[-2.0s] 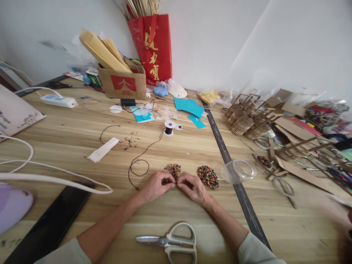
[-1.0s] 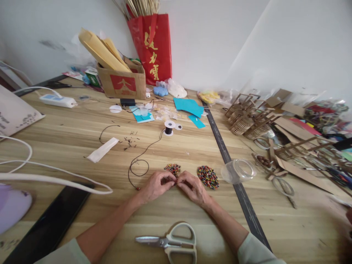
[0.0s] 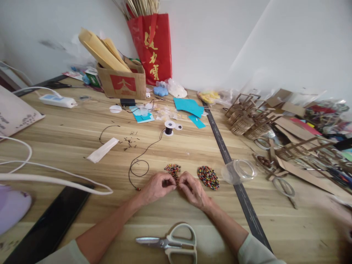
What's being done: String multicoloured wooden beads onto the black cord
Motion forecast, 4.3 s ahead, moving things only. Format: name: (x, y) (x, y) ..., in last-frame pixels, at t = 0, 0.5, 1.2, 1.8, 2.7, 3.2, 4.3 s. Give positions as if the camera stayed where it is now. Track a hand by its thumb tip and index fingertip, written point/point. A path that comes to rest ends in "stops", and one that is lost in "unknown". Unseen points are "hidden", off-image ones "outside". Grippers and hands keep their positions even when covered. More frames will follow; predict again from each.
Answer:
right hand: (181, 184)/(180, 188) (184, 173)/(179, 172) (182, 175)/(178, 176) (179, 182)/(178, 183) (179, 183)/(176, 182) (179, 182)/(176, 182) (177, 185)/(177, 186)

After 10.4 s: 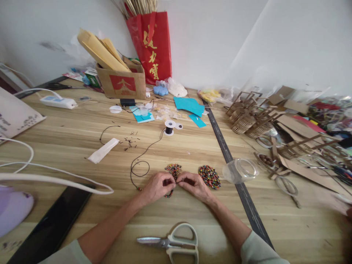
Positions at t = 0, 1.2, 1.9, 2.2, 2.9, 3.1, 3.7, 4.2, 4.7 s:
right hand: (178, 183)/(176, 184) (178, 186)/(177, 186) (177, 187)/(178, 187) (177, 187)/(177, 187) (177, 187)/(178, 188) (178, 186)/(178, 188) (178, 185)/(178, 186) (175, 189)/(176, 185) (175, 190)/(174, 192)

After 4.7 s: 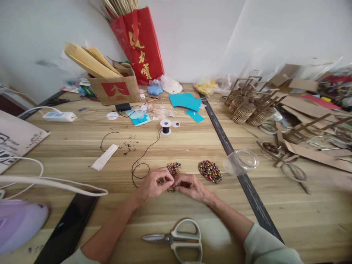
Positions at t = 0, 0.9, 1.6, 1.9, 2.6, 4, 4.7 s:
black cord strung with multicoloured beads: (169, 190) (157, 184) (156, 186) (158, 185) (169, 186) (177, 192) (172, 197)
left hand: (172, 181)/(173, 185) (134, 181)/(132, 185) (130, 188)/(131, 192) (139, 180)/(138, 183) (172, 178)/(170, 181) (177, 182)/(178, 188) (179, 191)/(178, 191)
right hand: (174, 189)/(174, 191) (175, 190)/(176, 191) (175, 191)/(176, 192) (174, 190)/(177, 192) (177, 188)/(178, 189) (182, 185)/(181, 186) (178, 182)/(179, 182)

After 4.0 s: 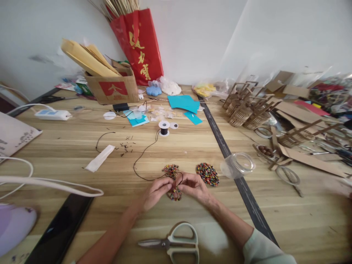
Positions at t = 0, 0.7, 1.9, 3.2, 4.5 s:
black cord strung with multicoloured beads: (174, 195) (169, 200) (167, 198) (168, 202) (168, 202)
left hand: (175, 185)/(176, 192) (177, 195)/(175, 194) (170, 189)/(172, 183) (173, 189)/(171, 191) (172, 191)/(171, 189)
right hand: (180, 188)/(178, 189) (176, 185)/(177, 185) (173, 187)/(173, 189) stops

